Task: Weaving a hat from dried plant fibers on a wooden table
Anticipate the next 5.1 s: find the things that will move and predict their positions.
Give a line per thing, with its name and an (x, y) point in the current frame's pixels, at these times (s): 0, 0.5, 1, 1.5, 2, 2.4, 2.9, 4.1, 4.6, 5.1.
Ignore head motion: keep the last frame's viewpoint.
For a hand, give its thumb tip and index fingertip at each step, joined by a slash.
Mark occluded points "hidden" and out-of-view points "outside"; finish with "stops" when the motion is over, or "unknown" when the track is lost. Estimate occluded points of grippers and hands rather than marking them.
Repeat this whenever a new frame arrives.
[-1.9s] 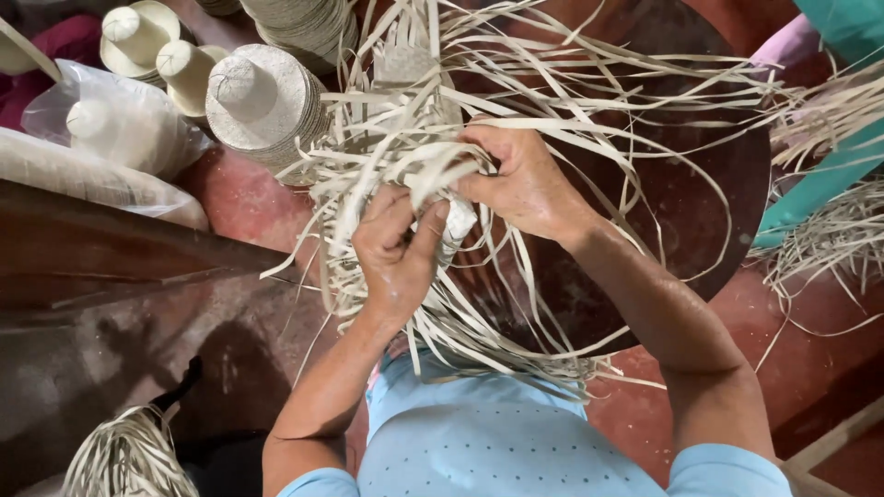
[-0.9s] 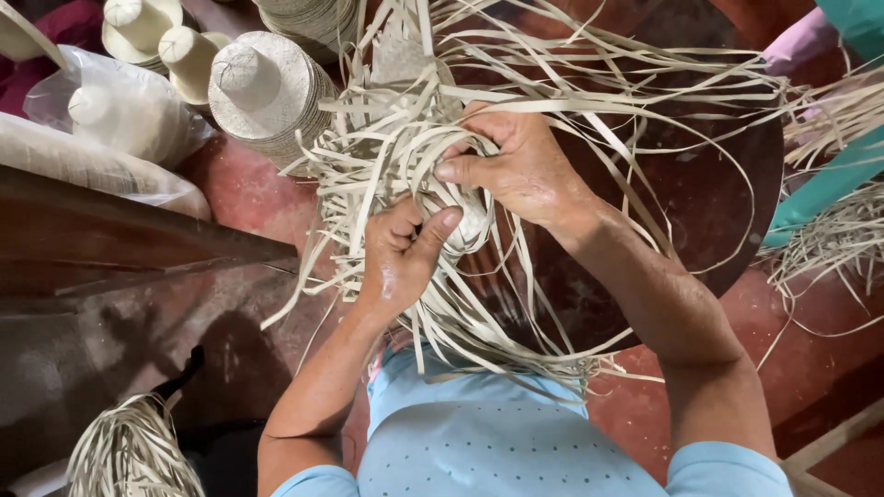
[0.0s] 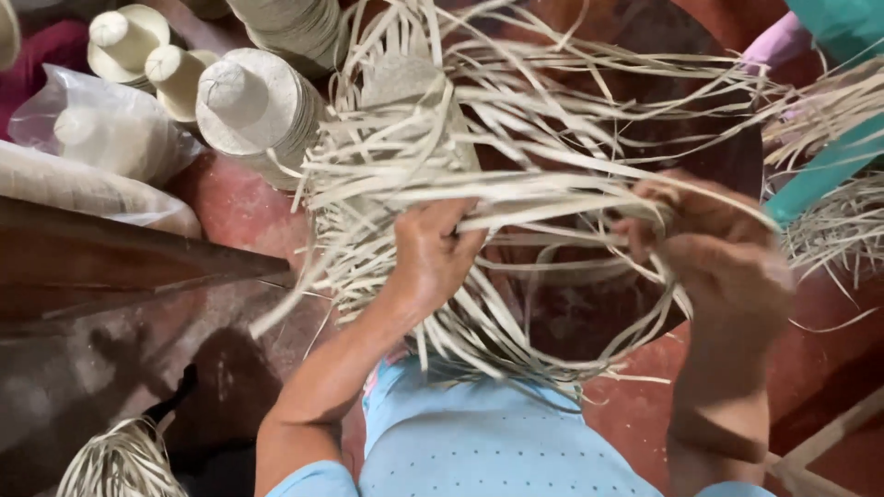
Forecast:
partly woven straw hat with loose fiber strands: (401, 193) (414, 188) (412, 198) (417, 203) (414, 198) (404, 192) (450, 168) (424, 183) stops
left hand: (475, 209)/(483, 197) (485, 206)/(495, 201) (478, 203)/(487, 204) (396, 123)/(382, 98) outside (439, 229)/(429, 227) (545, 235)/(530, 256) (467, 204)/(449, 229) (455, 205)/(451, 213) (466, 203)/(453, 187)
right hand: (669, 251)/(648, 190) (531, 256)/(524, 260) (575, 339)/(567, 296) (488, 302)/(506, 308) (514, 283)/(501, 248) (470, 265)/(467, 287) (487, 263)/(493, 269) (680, 182)/(682, 185) (528, 249)/(545, 241) (480, 190)/(449, 165)

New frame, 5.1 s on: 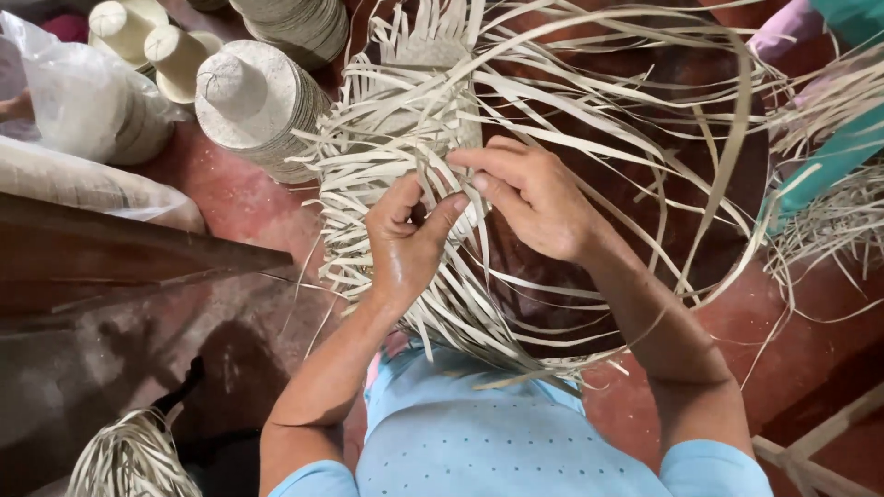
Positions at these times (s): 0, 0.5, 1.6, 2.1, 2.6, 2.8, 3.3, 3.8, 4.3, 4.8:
partly woven straw hat with loose fiber strands: (417, 182) (413, 184) (409, 190) (406, 197) (400, 197) (395, 198) (395, 190) (439, 204) (573, 176) (560, 162)
left hand: (464, 196)/(451, 180) (444, 196)/(443, 211) (419, 199)/(418, 244) (485, 236)/(473, 227) (2, 328)/outside (326, 348)/(340, 309) (461, 192)/(422, 223) (530, 267)/(485, 294) (572, 210)/(571, 198) (545, 176)/(555, 198)
right hand: (478, 183)/(446, 158) (461, 226)/(465, 143) (442, 251)/(473, 175) (441, 232)/(465, 198) (454, 227)/(468, 201) (452, 235)/(467, 231) (489, 207)/(474, 212) (476, 157)/(472, 140) (593, 189)/(602, 152) (553, 227)/(660, 171)

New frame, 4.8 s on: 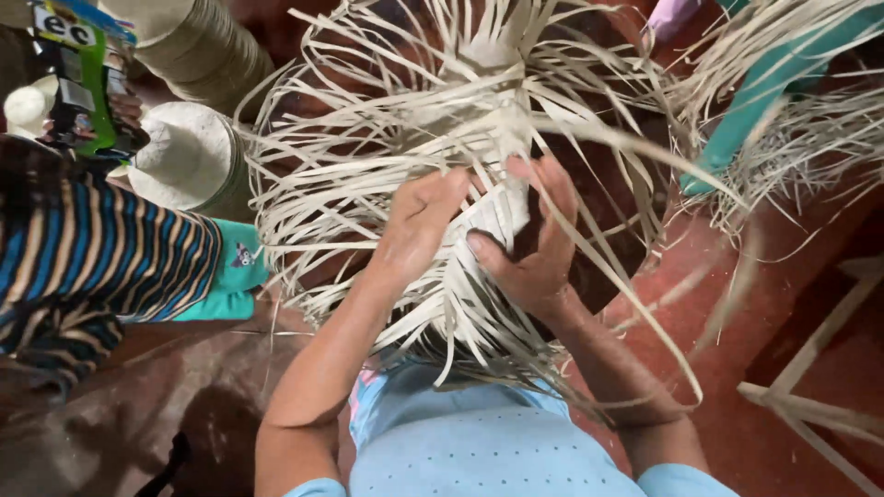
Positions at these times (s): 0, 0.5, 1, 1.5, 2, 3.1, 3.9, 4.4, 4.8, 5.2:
partly woven straw hat with loose fiber strands: (463, 173) (443, 202) (437, 204) (428, 207) (423, 193) (422, 200) (418, 203) stops
left hand: (453, 188)/(469, 206) (448, 218)/(448, 228) (440, 234)/(446, 247) (419, 241)/(450, 243) (444, 227)/(441, 246) (453, 225)/(459, 232) (453, 239)/(458, 239) (460, 243)/(462, 243) (445, 242)/(435, 267) (443, 244)/(440, 263)
right hand: (470, 235)/(549, 164) (455, 252)/(502, 229) (462, 271)/(496, 227) (441, 216)/(432, 218) (443, 204)/(439, 199) (474, 299)/(443, 279) (481, 287)/(477, 290) (501, 244)/(466, 233) (466, 219)/(449, 222) (459, 262)/(457, 255)

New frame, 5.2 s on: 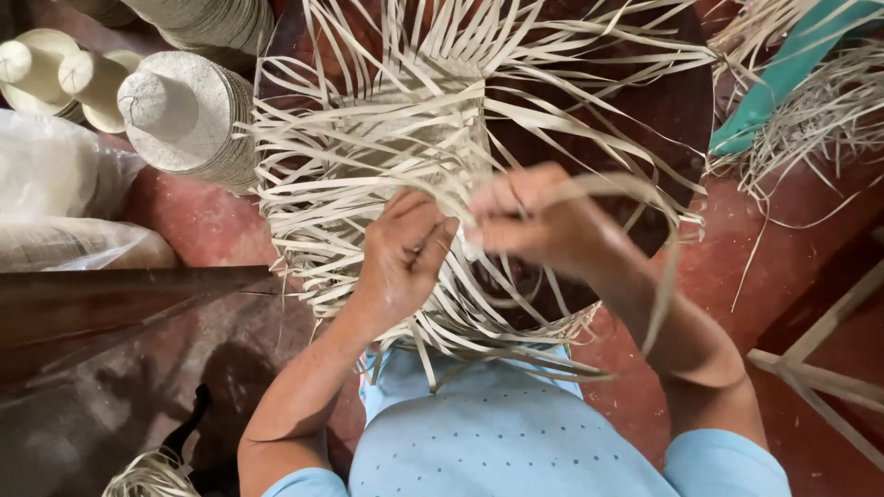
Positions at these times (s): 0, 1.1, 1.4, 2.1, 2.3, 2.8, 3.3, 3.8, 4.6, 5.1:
partly woven straw hat with loose fiber strands: (423, 177) (418, 180) (418, 185) (417, 178) (415, 178) (414, 184) (410, 187) (409, 188) (404, 184) (399, 182)
left hand: (453, 221)/(450, 241) (454, 215)/(455, 227) (468, 233)/(445, 246) (439, 218)/(436, 241) (455, 224)/(451, 252) (457, 231)/(463, 228) (457, 229)/(450, 243) (458, 239)/(439, 250) (454, 217)/(445, 244) (445, 229)/(426, 256)
right hand: (470, 241)/(467, 233) (505, 258)/(497, 277) (496, 211)/(465, 214) (475, 267)/(475, 264) (464, 223)/(456, 211) (533, 312)/(548, 308) (493, 277)/(497, 278) (468, 217)/(481, 246) (447, 202)/(452, 219) (422, 203)/(427, 191)

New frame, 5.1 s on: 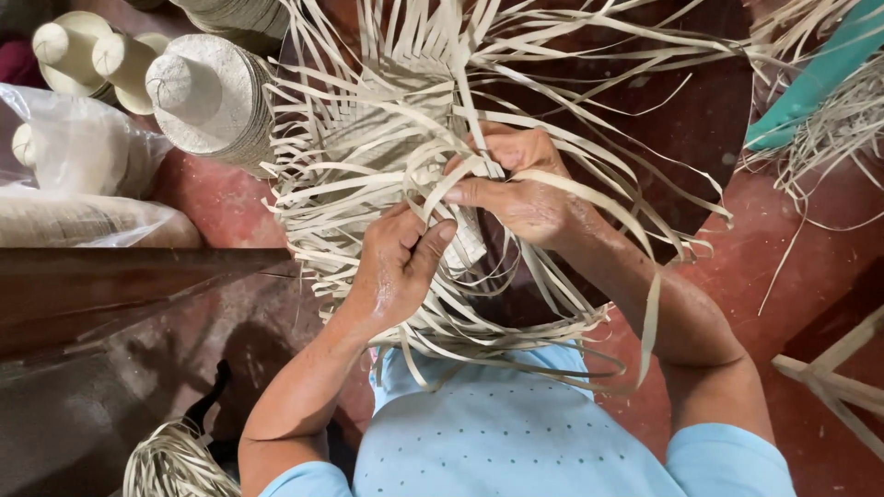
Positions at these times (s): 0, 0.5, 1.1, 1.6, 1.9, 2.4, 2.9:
partly woven straw hat with loose fiber strands: (409, 174) (408, 172) (409, 173) (410, 184) (409, 185) (415, 183) (419, 196)
left hand: (454, 223)/(434, 250) (445, 219)/(426, 252) (442, 216)/(422, 251) (439, 199)/(439, 231) (276, 48)/(305, 61) (358, 196)/(354, 228) (438, 233)/(436, 261)
right hand: (432, 196)/(437, 184) (482, 270)/(481, 272) (553, 429)/(556, 434) (499, 277)/(499, 295) (513, 277)/(502, 282) (458, 303)/(489, 245) (478, 290)/(478, 278)

